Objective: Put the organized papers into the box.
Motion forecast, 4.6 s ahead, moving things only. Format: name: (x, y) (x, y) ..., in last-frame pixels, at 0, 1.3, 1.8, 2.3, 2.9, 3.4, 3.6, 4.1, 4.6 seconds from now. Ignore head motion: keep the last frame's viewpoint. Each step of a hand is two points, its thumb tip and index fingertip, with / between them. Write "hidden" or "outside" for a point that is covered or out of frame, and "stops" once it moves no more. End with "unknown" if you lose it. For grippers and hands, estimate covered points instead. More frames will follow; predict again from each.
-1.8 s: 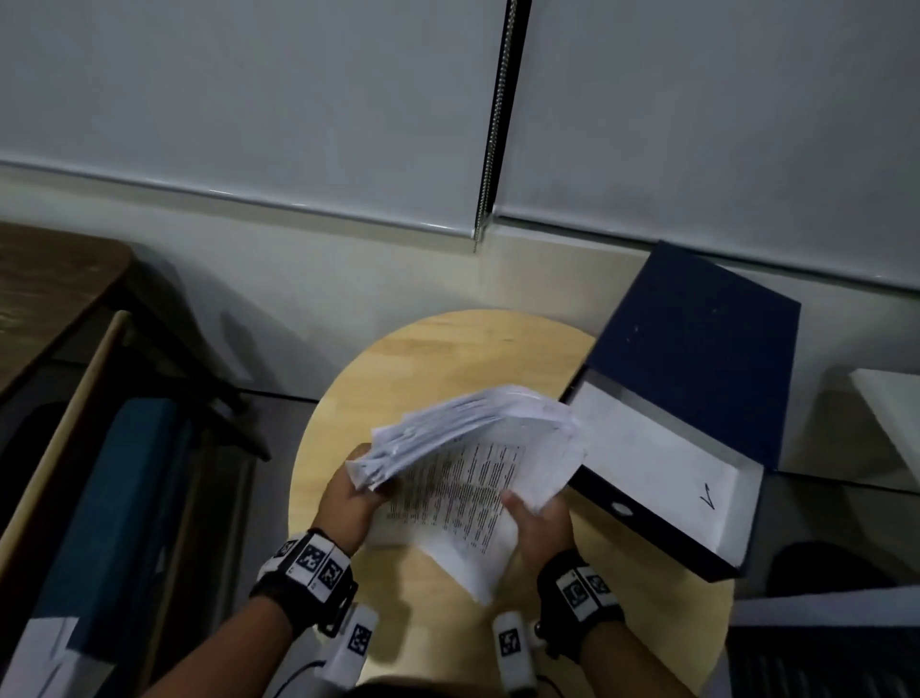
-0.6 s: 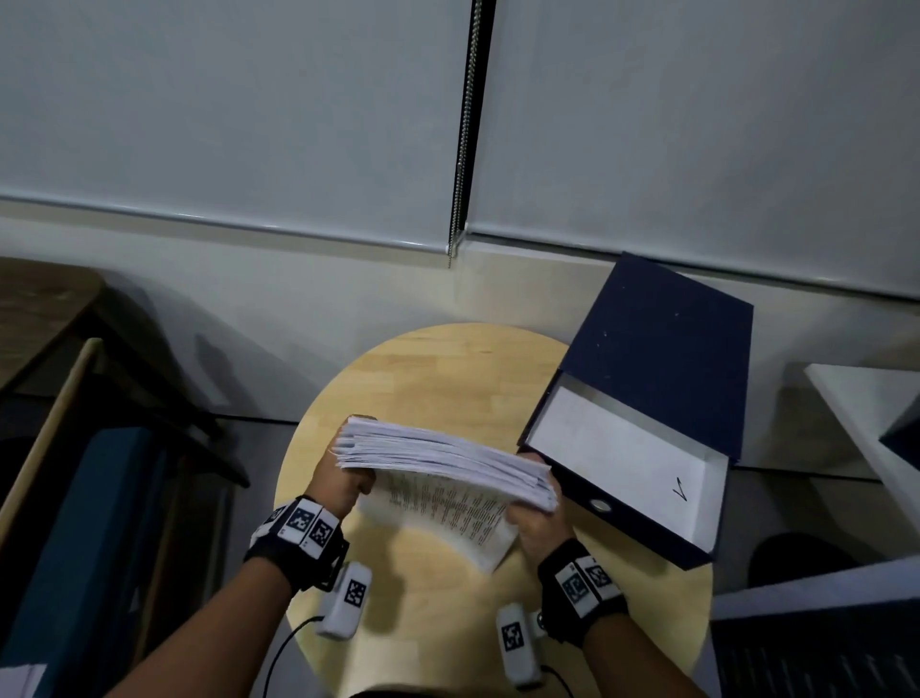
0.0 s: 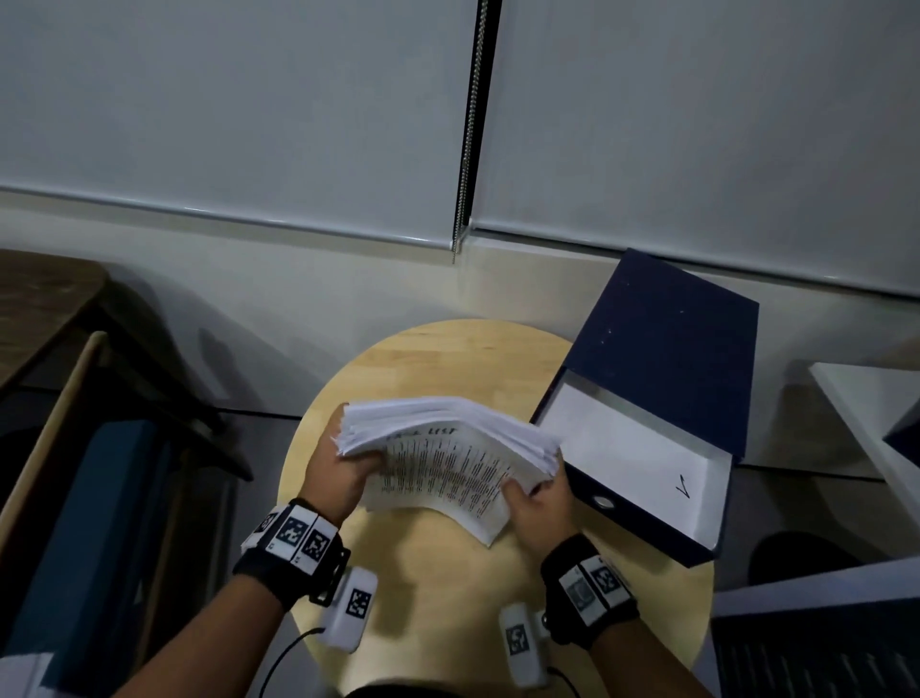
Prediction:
stack of printed white papers: (444, 459) (435, 476) (469, 537) (497, 582) (460, 559) (466, 556) stops
left hand: (383, 464)/(380, 420) (392, 452)/(338, 404) (435, 489)/(455, 486) (383, 535)/(397, 511) (378, 597)/(372, 548) (378, 569)/(373, 538) (379, 557)/(359, 518) (358, 497)/(364, 508) (362, 499)/(368, 516)
right hand: (508, 482)/(526, 442) (497, 476)/(507, 445) (530, 514)/(503, 483) (641, 567)/(657, 505) (535, 582)/(567, 536) (545, 605)/(567, 578) (553, 595)/(584, 564) (585, 555)/(583, 572) (587, 538)/(588, 563)

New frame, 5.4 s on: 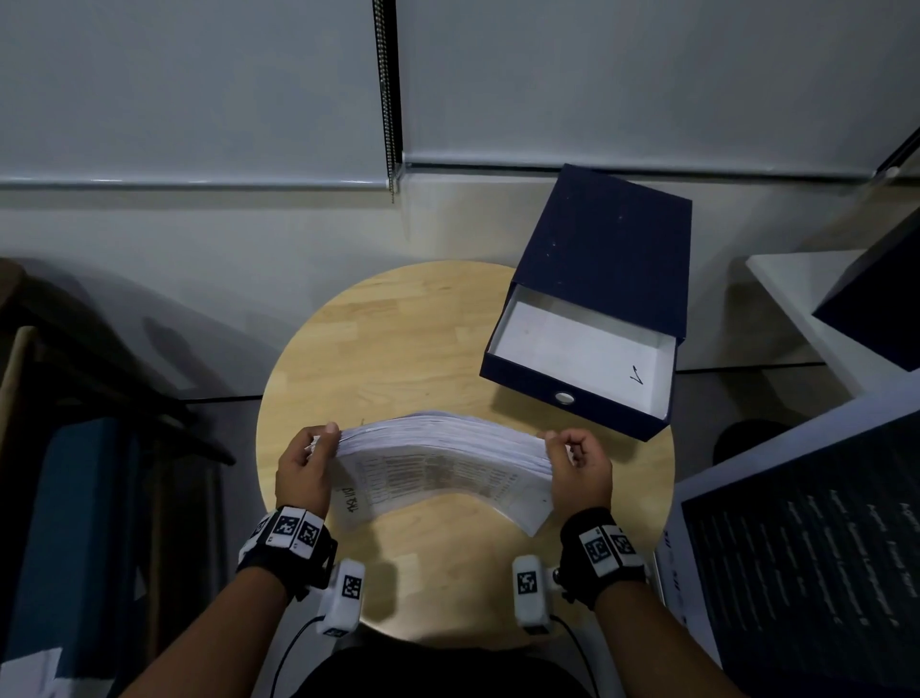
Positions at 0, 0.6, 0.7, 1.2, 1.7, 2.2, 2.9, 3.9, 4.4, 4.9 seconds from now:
stack of printed white papers: (441, 462) (444, 461) (445, 460) (444, 459) (447, 458) (445, 461) (457, 451) (413, 442) (409, 449) (411, 453)
left hand: (333, 428)/(341, 444) (333, 427)/(341, 443) (334, 427)/(341, 444) (330, 425)/(339, 448) (331, 419)/(336, 449) (329, 416)/(336, 447) (381, 365)/(360, 414) (374, 424)/(342, 391) (337, 376)/(334, 378) (326, 381)/(340, 392)
right hand: (551, 436)/(554, 448) (554, 450)/(555, 450) (556, 447)/(556, 448) (555, 452)/(553, 453) (564, 452)/(561, 443) (569, 461)/(566, 451) (418, 457)/(432, 379) (464, 430)/(498, 391) (480, 398)/(491, 391) (497, 393)/(490, 401)

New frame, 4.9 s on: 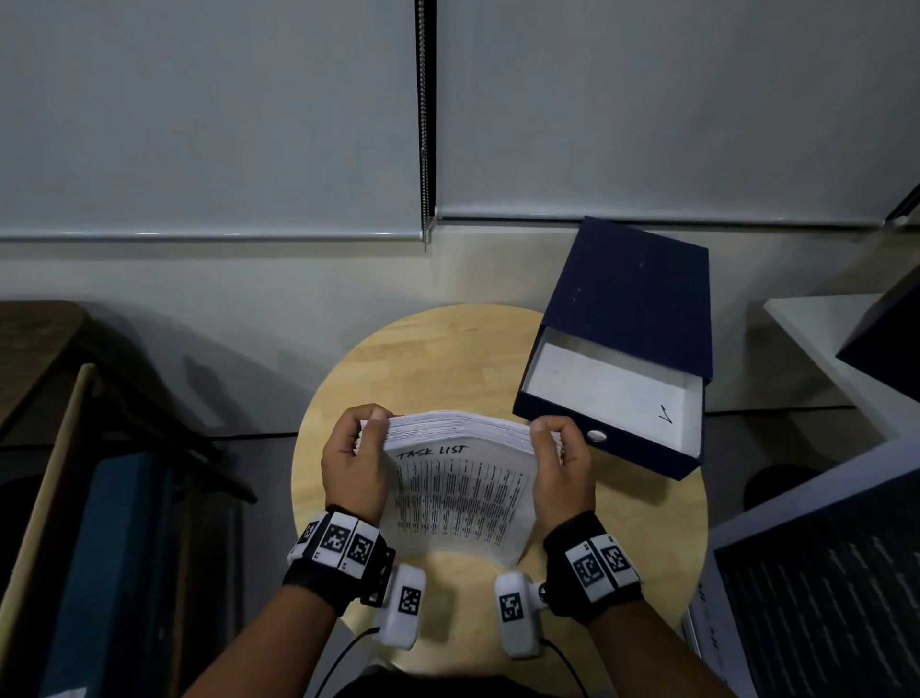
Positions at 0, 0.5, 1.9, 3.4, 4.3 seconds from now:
stack of printed white papers: (456, 485) (454, 490) (457, 458) (459, 429) (464, 433)
left hand: (377, 415)/(389, 425) (347, 380)/(360, 435) (392, 400)/(396, 402) (406, 411)/(399, 388) (414, 411)/(412, 380)
right hand: (538, 427)/(530, 436) (518, 415)/(523, 423) (532, 413)/(526, 418) (510, 411)/(519, 393) (514, 426)/(535, 395)

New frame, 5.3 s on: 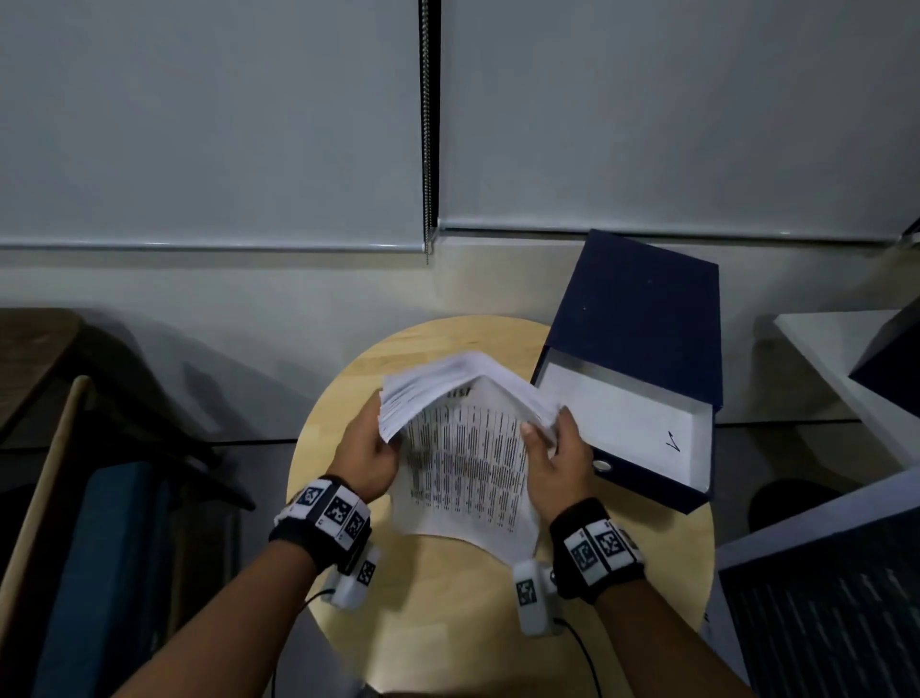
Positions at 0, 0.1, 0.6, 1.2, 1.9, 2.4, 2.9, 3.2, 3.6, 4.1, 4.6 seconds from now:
stack of printed white papers: (464, 449) (467, 440) (456, 471) (454, 476) (454, 474) (454, 467) (447, 476) stops
left hand: (400, 426)/(408, 392) (402, 414)/(410, 377) (407, 475)/(404, 451) (391, 434)/(395, 432) (374, 422)/(397, 433) (394, 440)/(386, 417) (401, 463)/(372, 438) (391, 486)/(378, 446) (406, 482)/(382, 443) (401, 486)/(388, 449) (398, 489)/(375, 450)
right hand: (525, 427)/(529, 419) (526, 416)/(532, 404) (510, 473)/(526, 451) (520, 434)/(523, 438) (526, 430)/(524, 436) (517, 442)/(525, 424) (498, 470)/(513, 444) (496, 477)/(518, 456) (495, 482)/(524, 457) (497, 477)/(530, 449) (497, 486)/(527, 448)

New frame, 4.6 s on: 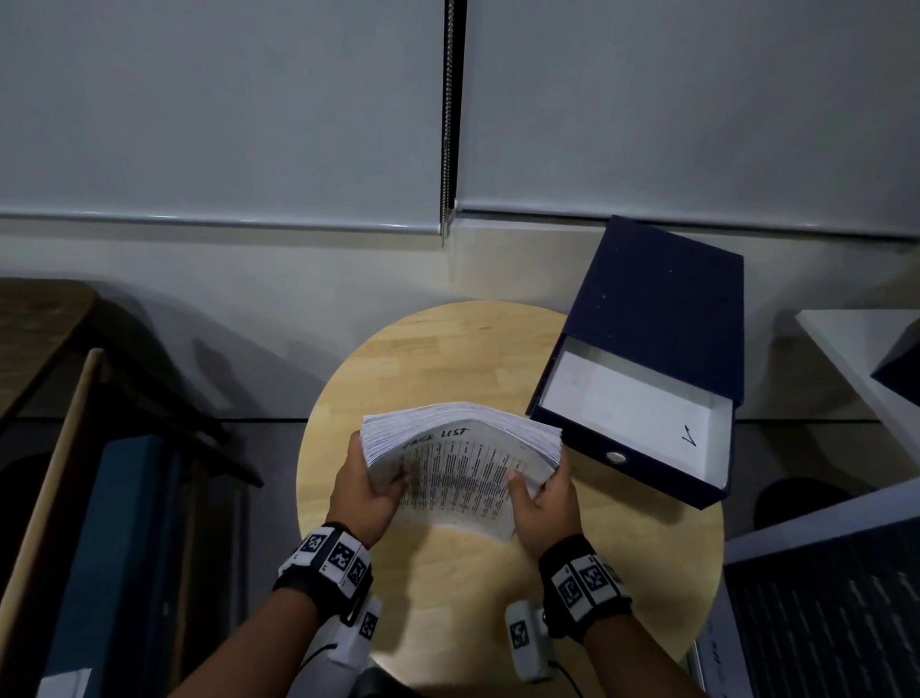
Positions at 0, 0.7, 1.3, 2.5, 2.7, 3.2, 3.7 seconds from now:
stack of printed white papers: (459, 465) (465, 445) (446, 464) (451, 460) (450, 461) (456, 464) (502, 413)
left hand: (409, 473)/(388, 433) (402, 444)/(404, 418) (406, 458)/(403, 428) (403, 462)/(389, 426) (403, 461)/(392, 429) (414, 468)/(401, 445) (422, 478)/(418, 460)
right hand: (509, 473)/(540, 437) (378, 498)/(374, 404) (487, 452)/(507, 369) (501, 456)/(531, 427) (500, 456)/(528, 428) (507, 456)/(524, 439) (574, 388)/(579, 358)

